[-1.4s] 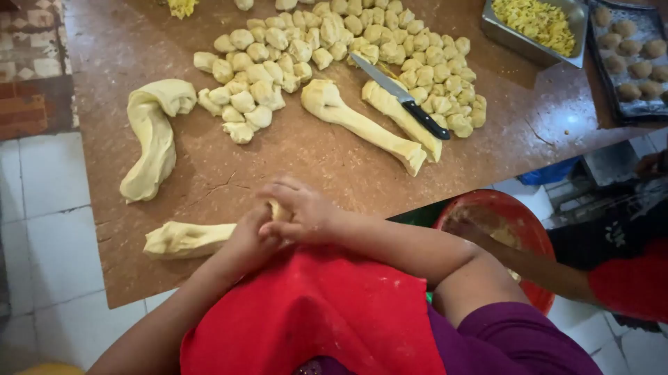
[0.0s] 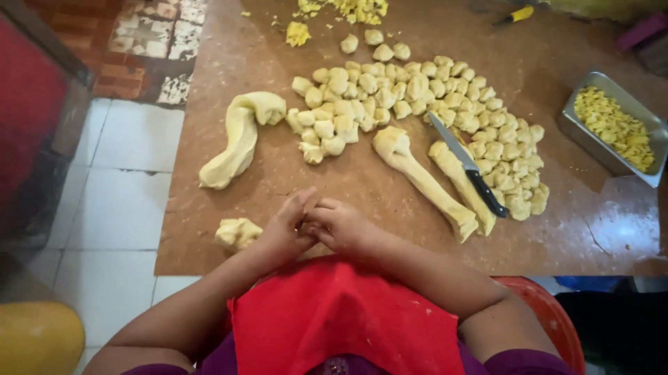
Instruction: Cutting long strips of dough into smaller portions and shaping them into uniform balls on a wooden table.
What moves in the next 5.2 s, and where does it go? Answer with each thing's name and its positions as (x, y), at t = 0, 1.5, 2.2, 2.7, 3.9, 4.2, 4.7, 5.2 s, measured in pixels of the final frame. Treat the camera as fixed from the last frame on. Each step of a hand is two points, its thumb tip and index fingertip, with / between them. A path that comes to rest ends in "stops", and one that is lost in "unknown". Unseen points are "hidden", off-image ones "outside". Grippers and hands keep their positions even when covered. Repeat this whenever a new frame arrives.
thin dough strip: (256, 235) (276, 236) (279, 236) (284, 243) (310, 218) (322, 217) (310, 217) (325, 227)
left hand: (317, 233)/(314, 187) (272, 232)/(286, 210) (307, 248)/(315, 206) (326, 258)/(321, 253) (326, 230)/(318, 195) (323, 245)/(330, 200) (302, 220)/(304, 201) (338, 236)/(325, 203)
right hand: (305, 230)/(301, 222) (391, 193)/(389, 177) (428, 166)/(453, 157) (332, 231)/(327, 223) (379, 198)/(404, 157) (335, 216)/(336, 209) (330, 232)/(330, 216) (326, 253)/(332, 214)

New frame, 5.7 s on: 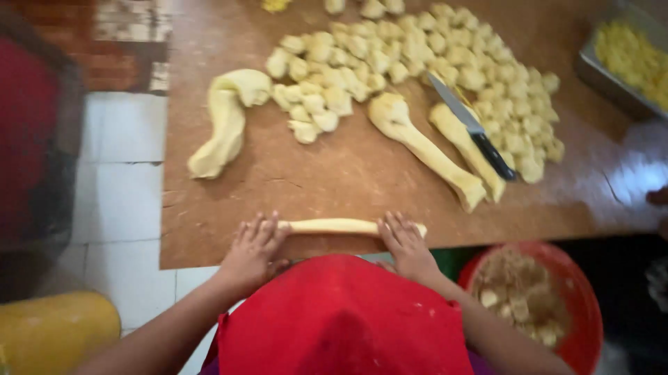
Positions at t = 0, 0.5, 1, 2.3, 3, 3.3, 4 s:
thin dough strip: (339, 226) (330, 230) (330, 230) (330, 230) (330, 230) (329, 228) (338, 194)
left hand: (286, 264)/(288, 230) (254, 206)/(246, 197) (251, 211)/(245, 213) (346, 194)/(334, 163) (309, 214)/(318, 206) (316, 253)/(314, 221) (331, 193)/(328, 156)
right hand: (376, 264)/(378, 222) (302, 171)/(313, 171) (245, 133)/(256, 133) (348, 142)/(296, 161) (519, 133)/(409, 92) (364, 250)/(372, 214) (358, 186)/(382, 148)

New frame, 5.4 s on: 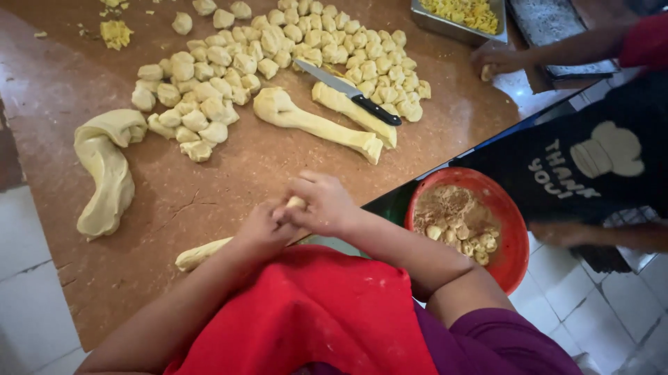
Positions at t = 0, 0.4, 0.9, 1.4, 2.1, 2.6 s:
thin dough strip: (228, 246) (209, 243) (218, 216) (224, 231) (231, 247) (226, 233)
left hand: (299, 225)/(299, 223) (270, 209)/(267, 209) (232, 223)/(226, 209) (268, 215)/(263, 215) (298, 252)/(297, 244) (247, 215)/(227, 168)
right hand: (279, 214)/(288, 202) (243, 188)/(255, 187) (292, 194)/(285, 187) (263, 196)/(244, 181) (263, 169)/(271, 159) (241, 101)/(246, 56)

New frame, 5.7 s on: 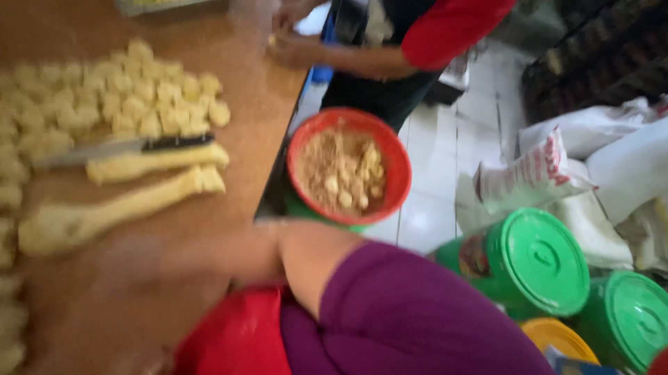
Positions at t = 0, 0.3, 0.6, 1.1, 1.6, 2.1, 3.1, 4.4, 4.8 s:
thin dough strip: hidden hidden outside outside outside outside (123, 340) outside outside

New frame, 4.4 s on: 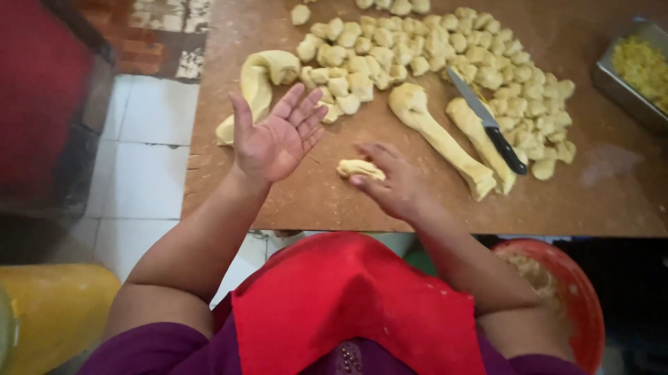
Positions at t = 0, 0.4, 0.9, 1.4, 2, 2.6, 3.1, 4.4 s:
thin dough strip: (360, 170) (374, 167) (374, 167) (374, 167) (387, 172) (366, 205) (270, 150) hidden
small dough piece: hidden hidden hidden hidden hidden (361, 160) (388, 184) hidden
left hand: (230, 101)/(301, 83) (254, 119)/(307, 117) (337, 100)/(353, 97) (329, 90)/(371, 80) (373, 191)/(369, 186) (362, 228)/(361, 220) (267, 144)/(265, 129) (265, 99)/(254, 91)
right hand: (353, 182)/(357, 147) (362, 209)/(362, 182) (350, 201)/(363, 212) (366, 180)/(375, 160) (364, 172)/(373, 167) (346, 166)/(358, 146) (388, 172)/(388, 172) (392, 148)/(395, 122)

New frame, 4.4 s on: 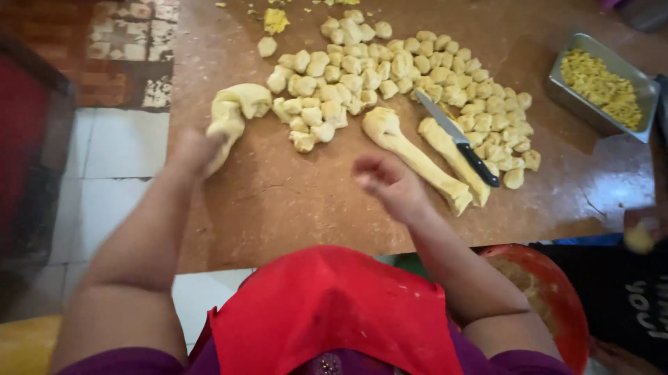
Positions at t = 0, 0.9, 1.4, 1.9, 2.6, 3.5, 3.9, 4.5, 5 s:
thick long dough strip: (227, 123) (318, 214) (280, 208) (296, 204) (301, 197) (332, 228) (346, 234) (355, 233) (314, 239)
left hand: (231, 134)/(219, 126) (255, 200)/(280, 154) (322, 233)/(327, 190) (359, 225)/(355, 208) (328, 220)/(333, 192) (310, 236)/(310, 222) (332, 243)/(336, 214) (342, 234)/(339, 222) (321, 261)/(309, 249)
right hand: (362, 178)/(363, 152) (373, 235)/(374, 203) (350, 235)/(359, 208) (389, 236)/(410, 222) (360, 224)/(366, 186) (347, 247)/(364, 218) (369, 237)/(380, 214) (355, 260)/(366, 230) (362, 174)/(380, 140)

